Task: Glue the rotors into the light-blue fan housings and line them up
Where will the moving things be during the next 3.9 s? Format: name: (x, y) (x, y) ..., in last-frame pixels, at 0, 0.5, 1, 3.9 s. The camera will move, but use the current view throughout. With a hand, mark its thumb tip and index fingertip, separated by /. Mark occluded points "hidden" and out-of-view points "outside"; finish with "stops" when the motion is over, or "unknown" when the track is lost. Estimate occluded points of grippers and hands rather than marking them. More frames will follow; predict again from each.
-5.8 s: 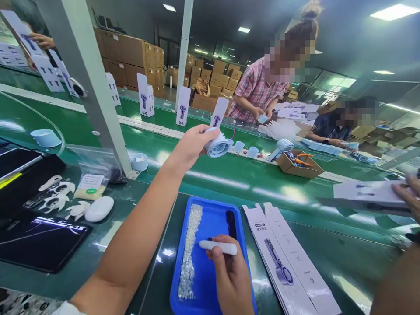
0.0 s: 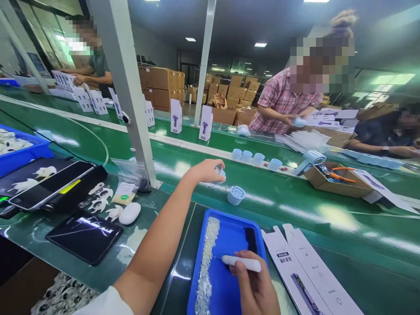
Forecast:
white glue applicator pen: (241, 262) (233, 263) (273, 248) hidden
light-blue fan housing: (220, 172) (223, 179) (230, 176) hidden
left hand: (224, 181)/(225, 171) (225, 189)/(227, 178) (241, 171)/(230, 170) unknown
right hand: (240, 260)/(239, 254) (227, 259)/(230, 255) (271, 246)/(268, 243) unknown

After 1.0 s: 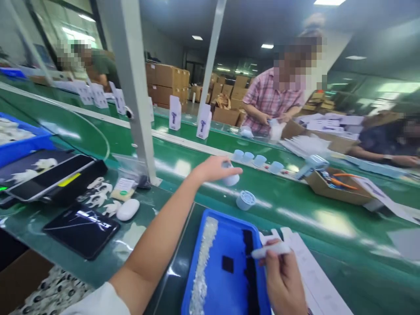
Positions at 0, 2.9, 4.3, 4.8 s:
light-blue fan housing: (230, 176) hidden (217, 189) (225, 188)
light-blue fan housing: hidden (148, 168) (148, 168) (162, 174)

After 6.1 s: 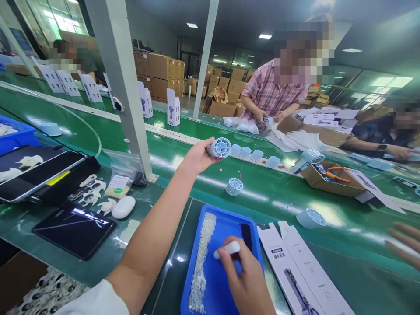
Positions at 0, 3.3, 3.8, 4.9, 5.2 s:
white glue applicator pen: (228, 249) hidden (238, 251) (271, 271) (269, 280)
light-blue fan housing: (220, 148) (264, 183) (246, 202) stops
left hand: (214, 138)/(216, 141) (232, 190)/(235, 176) (218, 166)/(216, 163) (203, 147)/(199, 147) (206, 150)/(204, 148)

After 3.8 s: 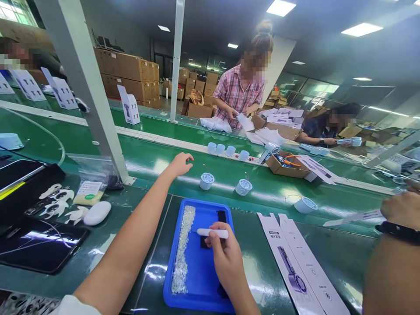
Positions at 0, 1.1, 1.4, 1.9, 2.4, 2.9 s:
white glue applicator pen: (213, 233) (239, 243) (237, 251) (234, 258) (228, 234) (249, 245)
left hand: (194, 163)/(193, 161) (177, 146)/(173, 146) (180, 148)/(176, 146) (185, 140)/(180, 142) (203, 139)/(202, 136) (209, 137)/(196, 149)
right hand: (213, 229)/(209, 231) (241, 239)/(234, 236) (240, 247)/(233, 243) (234, 252)/(229, 251) (230, 225)/(228, 231) (248, 254)/(253, 269)

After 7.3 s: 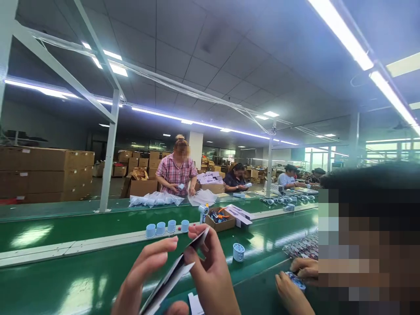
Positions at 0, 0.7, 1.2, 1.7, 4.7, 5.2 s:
white printed fan packaging box: (176, 271) (188, 263) (181, 263) (182, 260) (143, 253) (115, 281)
left hand: (179, 303)/(166, 251) (176, 254)/(178, 235) (177, 242)/(181, 231) (178, 246)/(179, 244) unknown
right hand: (191, 242)/(195, 226) (193, 257)/(200, 238) (195, 257)/(194, 234) (200, 253)/(195, 234) (141, 282)/(156, 244) (132, 289)/(141, 263)

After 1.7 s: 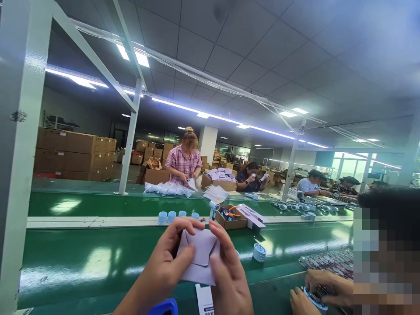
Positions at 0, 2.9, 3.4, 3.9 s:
white printed fan packaging box: (199, 255) (157, 239) (130, 259) hidden
right hand: (218, 251)/(211, 230) (156, 268)/(170, 232) (145, 270)/(153, 247) unknown

